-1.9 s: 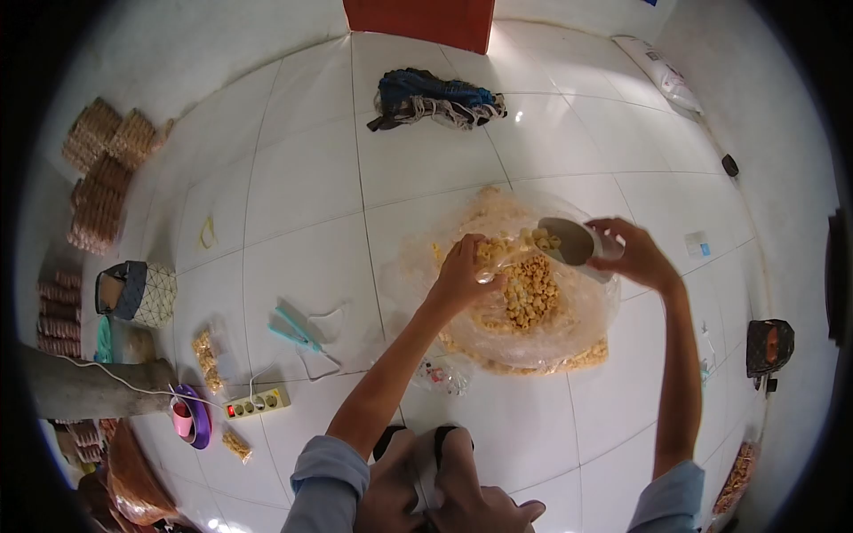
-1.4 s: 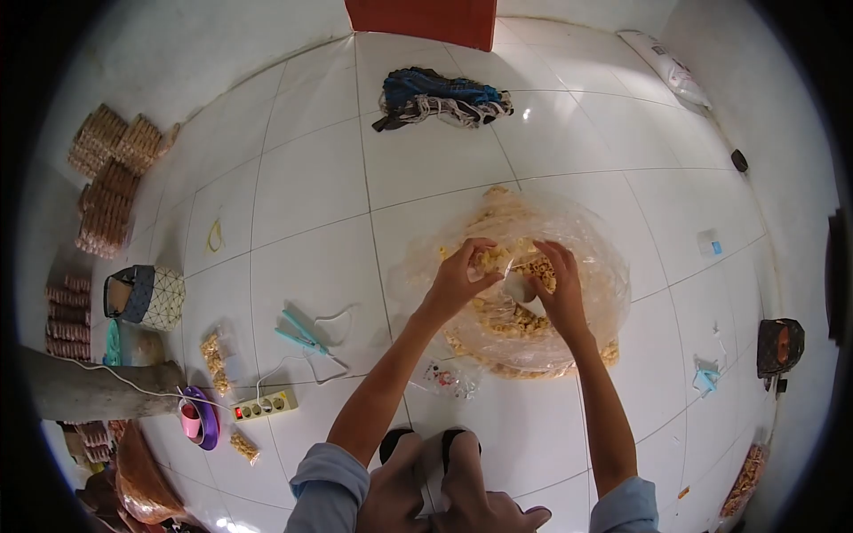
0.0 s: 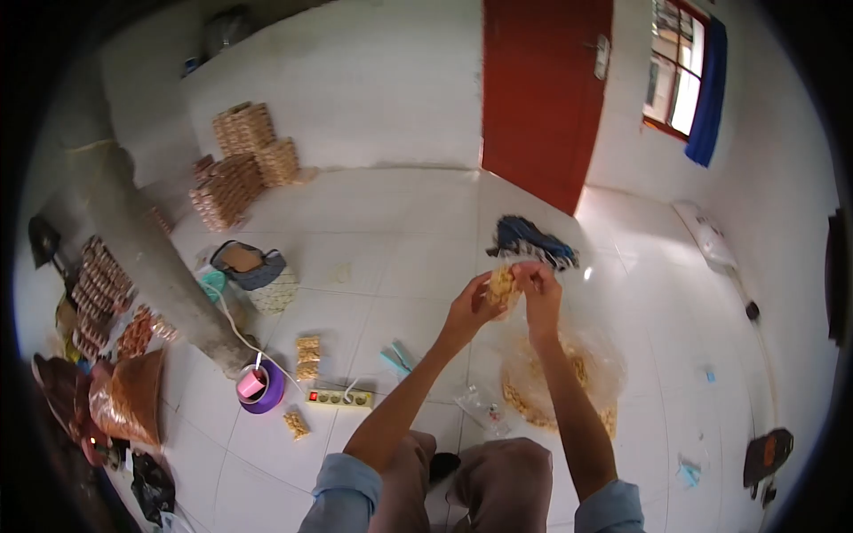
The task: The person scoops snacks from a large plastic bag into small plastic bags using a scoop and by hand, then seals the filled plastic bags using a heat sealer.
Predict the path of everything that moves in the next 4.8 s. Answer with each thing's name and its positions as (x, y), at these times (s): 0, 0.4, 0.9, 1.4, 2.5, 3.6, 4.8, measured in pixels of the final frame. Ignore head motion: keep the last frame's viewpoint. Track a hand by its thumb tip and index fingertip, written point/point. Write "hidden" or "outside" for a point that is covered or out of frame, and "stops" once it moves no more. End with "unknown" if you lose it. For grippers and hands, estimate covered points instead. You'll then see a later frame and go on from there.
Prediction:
small clear snack bag: (501, 289) (358, 323) (309, 331) (289, 348) (348, 360) (358, 358) (357, 359)
left hand: (503, 300)/(498, 277) (384, 292)/(388, 290) (337, 314)/(338, 310) (322, 343)/(316, 326) (351, 370)/(349, 364) (365, 372)/(363, 361) (367, 371)/(359, 358)
right hand: (515, 271)/(514, 270) (404, 287)/(405, 286) (348, 312)/(350, 310) (329, 317)/(332, 316) (396, 369)/(407, 357) (395, 363)/(397, 354) (391, 364)/(395, 360)

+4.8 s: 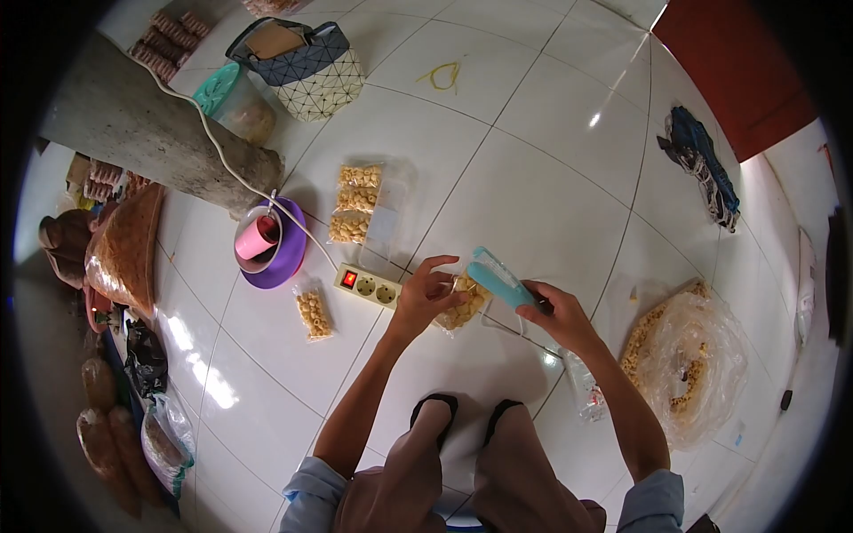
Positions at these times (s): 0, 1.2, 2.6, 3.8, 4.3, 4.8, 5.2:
light blue heat sealer: (503, 282) (519, 263) (524, 286) stops
small clear snack bag: (462, 300) (464, 301) (335, 314) stops
small clear snack bag: hidden hidden hidden hidden (588, 361) (589, 335) (610, 311)
left hand: (465, 296)/(453, 259) (462, 297)/(456, 276) (321, 311)/(316, 313) (613, 404)/(617, 368) (583, 346)/(572, 329) (587, 320)/(575, 303) (602, 302)/(596, 297)
right hand: (518, 308)/(522, 289) (516, 283)/(535, 267) (345, 314)/(346, 295) (667, 424)/(669, 406) (607, 343)/(606, 337) (600, 314)/(602, 317) (628, 299)/(632, 298)

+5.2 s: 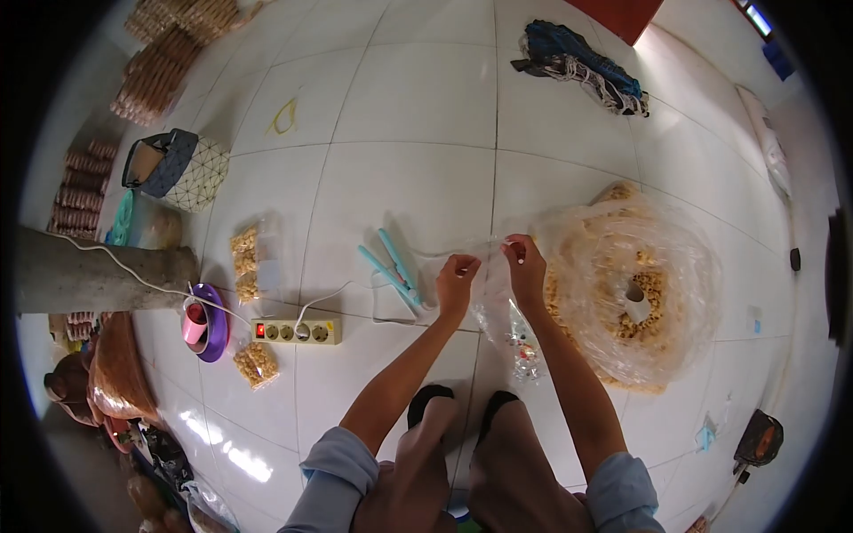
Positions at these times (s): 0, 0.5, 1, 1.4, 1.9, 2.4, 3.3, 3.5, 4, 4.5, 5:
small clear snack bag: (490, 266) (531, 254) (574, 343) (575, 375) (509, 292) (537, 333) (551, 489) (559, 502) (567, 460) (560, 441) (539, 480)
left hand: (478, 261)/(472, 258) (514, 248)/(496, 215) (602, 331)/(586, 291) (543, 345)/(513, 302) (495, 270)/(472, 245) (561, 270)/(547, 261) (565, 482)/(567, 444) (556, 444)/(540, 418) (543, 446)/(526, 419) (546, 464)/(539, 435) (511, 465)/(493, 434)
right hand: (504, 246)/(510, 242) (573, 207)/(571, 205) (637, 333)/(623, 277) (629, 335)/(629, 334) (539, 292)/(542, 285) (588, 288)/(562, 284) (586, 476)/(605, 458) (646, 501)/(720, 462) (659, 411)/(672, 400) (634, 388)/(599, 365) (652, 448)/(637, 390)

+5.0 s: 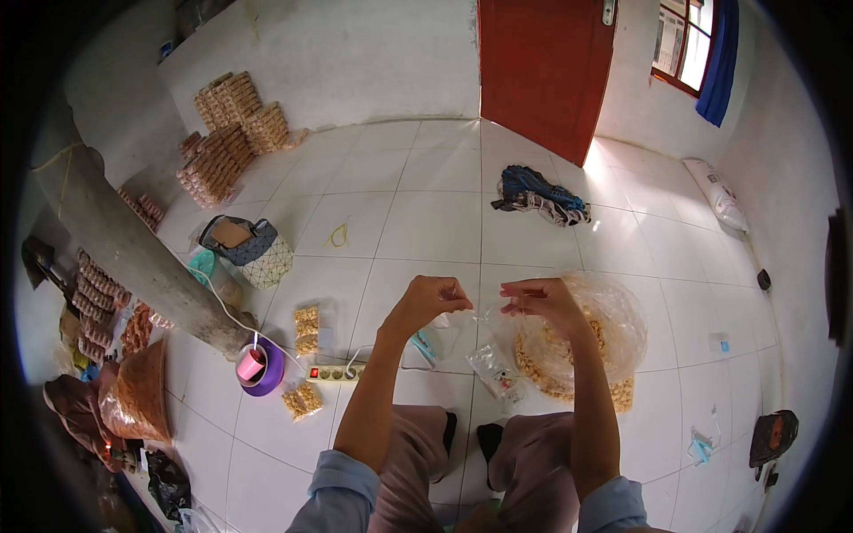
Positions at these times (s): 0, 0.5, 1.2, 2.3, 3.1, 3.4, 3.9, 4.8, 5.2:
metal scoop: hidden hidden hidden (562, 345) (582, 343) (580, 335) (580, 335) (577, 348) (583, 334)
small clear snack bag: (485, 324) (486, 318) (562, 315) (547, 342) (554, 320) (561, 324) (563, 325) (560, 329) (562, 320)
left hand: (470, 305)/(465, 302) (467, 313)/(452, 287) (553, 328)/(551, 313) (545, 352)/(548, 339) (559, 334)/(557, 307) (562, 337)/(559, 310) (562, 338)/(566, 313) (556, 332)/(557, 320) (562, 326)/(560, 314)
right hand: (515, 298)/(505, 285) (518, 295)/(509, 289) (589, 306)/(586, 299) (567, 356)/(566, 342) (576, 357)/(585, 337) (586, 325)/(588, 317) (575, 325)/(568, 320) (577, 355)/(588, 335) (584, 351)/(596, 330)

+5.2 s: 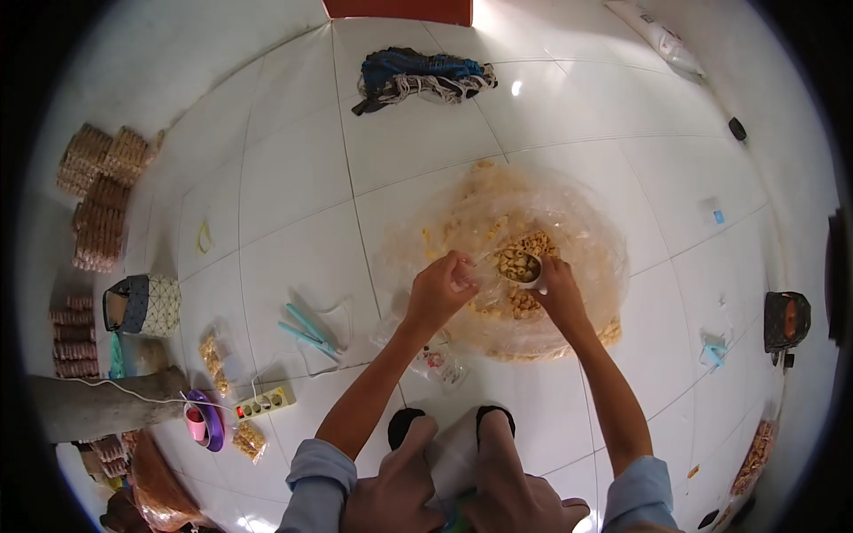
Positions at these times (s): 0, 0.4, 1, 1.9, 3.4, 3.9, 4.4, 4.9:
metal scoop: (522, 269) (561, 234) (552, 241) (553, 226) (525, 286) stops
small clear snack bag: (473, 273) (489, 248) (501, 258) (511, 256) (485, 242) (291, 367) (245, 333) (191, 381)
left hand: (475, 283)/(466, 264) (498, 262)/(483, 237) (514, 270)/(509, 234) (522, 269)/(503, 231) (501, 291)/(476, 210) (384, 402)/(341, 279) (263, 361)/(237, 295) (215, 388)/(190, 328)
right hand: (532, 294)/(542, 258) (592, 270)/(592, 209) (590, 268)/(572, 213) (596, 242)/(570, 191) (523, 237)/(534, 221) (186, 412)/(122, 424) (160, 367)/(155, 335) (135, 354)/(142, 329)

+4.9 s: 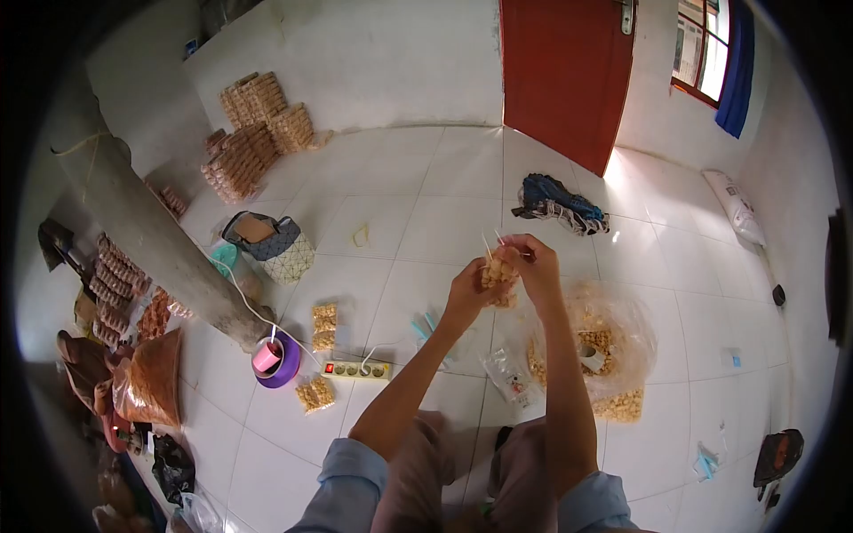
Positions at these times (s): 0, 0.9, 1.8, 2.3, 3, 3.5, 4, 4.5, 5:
light blue heat sealer: (425, 330) (425, 330) (425, 330) (425, 330) (425, 330) (425, 330) (429, 334) (440, 320) (429, 320)
small clear snack bag: (498, 276) (455, 288) (367, 300) (345, 304) (376, 307) (405, 350) (391, 358) (393, 358) (403, 354)
left hand: (507, 284)/(497, 260) (473, 295)/(459, 273) (349, 278)/(357, 273) (328, 283)/(333, 282) (355, 285)/(362, 287) (405, 345)/(403, 340) (388, 352)/(385, 345) (390, 350)/(390, 347) (398, 344)/(402, 343)
right hand: (503, 246)/(506, 242) (460, 263)/(465, 259) (371, 269)/(373, 267) (351, 273)/(355, 271) (377, 275)/(382, 276) (410, 328)/(413, 329) (431, 344)/(443, 333) (436, 327)/(443, 323) (413, 335)/(423, 325)

